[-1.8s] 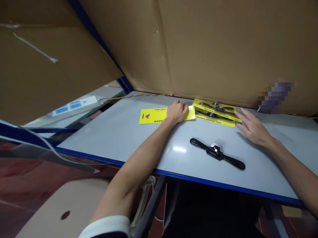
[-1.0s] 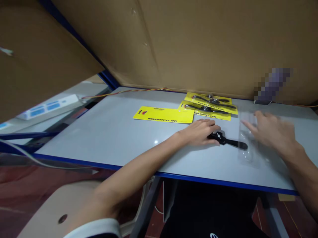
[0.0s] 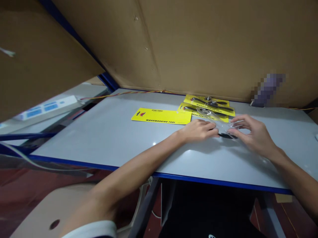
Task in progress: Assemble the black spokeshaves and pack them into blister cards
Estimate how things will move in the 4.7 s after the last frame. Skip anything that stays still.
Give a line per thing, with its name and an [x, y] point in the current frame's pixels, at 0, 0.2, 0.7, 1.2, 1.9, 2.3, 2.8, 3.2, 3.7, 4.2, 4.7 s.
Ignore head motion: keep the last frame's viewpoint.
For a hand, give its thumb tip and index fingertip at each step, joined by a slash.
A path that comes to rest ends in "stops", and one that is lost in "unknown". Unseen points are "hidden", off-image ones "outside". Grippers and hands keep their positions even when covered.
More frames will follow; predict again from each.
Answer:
black spokeshave: [219, 134] [227, 139] [223, 135] [227, 133] [225, 128] [227, 129] [233, 127] [229, 128] [231, 128] [228, 131] [221, 138]
yellow backing card: [161, 116] [161, 116] [161, 116] [162, 118] [163, 112] [168, 116] [170, 113] [177, 115] [176, 117] [182, 123] [193, 128]
clear plastic blister: [221, 126] [224, 132] [228, 143] [228, 137] [223, 131] [226, 133] [230, 130] [228, 131] [230, 131] [228, 135] [222, 138]
left hand: [217, 135]/[212, 134] [218, 134]/[212, 132] [215, 120]/[210, 122] [182, 95]/[179, 105] [193, 102]/[185, 105] [190, 106]/[186, 109] [181, 100]/[176, 110] [197, 110]/[183, 111] [198, 115]/[184, 116] [206, 121]/[191, 122] [224, 127]/[214, 126]
right hand: [227, 130]/[229, 124] [229, 135]/[222, 127] [227, 145]/[215, 136] [229, 137]/[225, 131] [229, 126]/[226, 120] [231, 124]/[230, 126] [236, 122]/[237, 126] [233, 122]/[233, 127] [235, 121]/[235, 126] [232, 124]/[229, 127] [226, 130]/[217, 129]

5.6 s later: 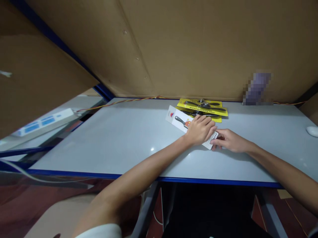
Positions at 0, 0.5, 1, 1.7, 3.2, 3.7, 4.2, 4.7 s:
black spokeshave: [204, 127] [199, 122] [198, 126] [199, 126] [212, 126] [212, 130] stops
yellow backing card: [193, 127] [198, 123] [197, 128] [196, 129] [201, 125] [160, 120] [143, 130] [143, 130]
clear plastic blister: [204, 127] [199, 122] [199, 126] [199, 127] [211, 127] [211, 132] [261, 121] [269, 129]
right hand: [207, 143]/[209, 142] [228, 129]/[215, 123] [222, 135]/[214, 126] [215, 133]/[208, 130] [210, 132]/[210, 121] [210, 134]/[210, 125] [259, 123]/[261, 115] [204, 107]/[207, 102]

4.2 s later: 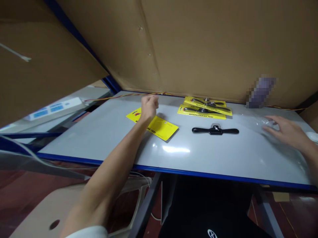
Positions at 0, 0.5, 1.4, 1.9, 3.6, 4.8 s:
clear plastic blister: [263, 124] [271, 132] [271, 132] [271, 132] [271, 132] hidden
black spokeshave: [209, 104] [209, 104] [215, 113] [213, 112] [214, 122] [214, 122]
yellow backing card: [208, 106] [205, 106] [209, 111] [205, 110] [157, 120] [159, 117]
clear plastic blister: [209, 104] [209, 105] [214, 113] [212, 112] [253, 120] hidden
black spokeshave: [203, 110] [203, 110] [203, 110] [203, 110] [203, 110] [214, 100]
yellow backing card: [202, 112] [202, 112] [202, 112] [202, 112] [202, 112] [209, 101]
clear plastic blister: [203, 111] [203, 111] [203, 111] [203, 111] [203, 111] [213, 100]
right hand: [261, 126]/[263, 118] [209, 107]/[212, 102] [209, 118]/[213, 109] [208, 117]/[210, 107] [249, 119]/[252, 111] [210, 105]/[210, 97]

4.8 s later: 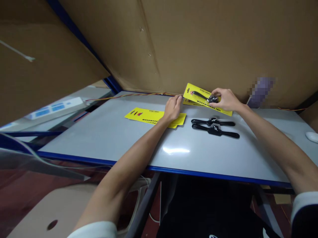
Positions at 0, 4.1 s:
black spokeshave: [213, 99] [213, 115]
yellow backing card: [208, 100] [162, 113]
yellow backing card: [201, 104] [205, 96]
left hand: [181, 95]/[186, 98] [194, 90]/[195, 90]

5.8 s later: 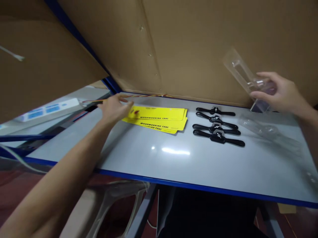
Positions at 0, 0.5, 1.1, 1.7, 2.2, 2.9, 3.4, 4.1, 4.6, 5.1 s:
black spokeshave: [218, 138] [218, 138] [218, 138] [218, 138] [218, 138] [218, 138] [219, 145] stops
yellow backing card: [154, 128] [154, 128] [147, 134] [164, 122] [156, 119] [159, 118] stops
yellow backing card: [160, 124] [160, 124] [155, 130] [167, 120] [160, 116] stops
yellow backing card: [160, 120] [160, 120] [157, 126] [168, 118] [163, 113] stops
yellow backing card: [158, 114] [163, 115] [158, 121] [168, 115] [164, 111] stops
clear plastic blister: [247, 78] [265, 129] [265, 130] [275, 136] [269, 133] [267, 129] stops
left hand: [134, 103]/[131, 101] [169, 123]/[172, 111] [164, 132]/[166, 123] [178, 132]/[183, 112] [186, 119]/[186, 107] [210, 137]/[210, 135] [217, 144]/[211, 143] [216, 144]/[213, 142] [213, 139]/[215, 140] [213, 139]/[214, 141]
right hand: [251, 96]/[254, 80] [262, 133]/[266, 127] [246, 123]/[256, 125] [237, 130]/[241, 132] [244, 129]/[243, 121] [229, 141]/[227, 137] [223, 146]/[222, 148] [215, 142]/[220, 138] [216, 141]/[219, 138] [219, 143]/[219, 139]

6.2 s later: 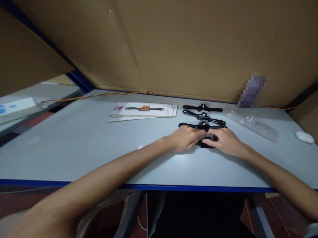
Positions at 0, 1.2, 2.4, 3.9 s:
left hand: [201, 137]/[203, 138] [205, 140]/[204, 138] [205, 138]/[201, 140] [197, 129]/[198, 128]
right hand: [205, 140]/[211, 141] [211, 137]/[210, 142] [214, 130]/[218, 137] [202, 125]/[210, 130]

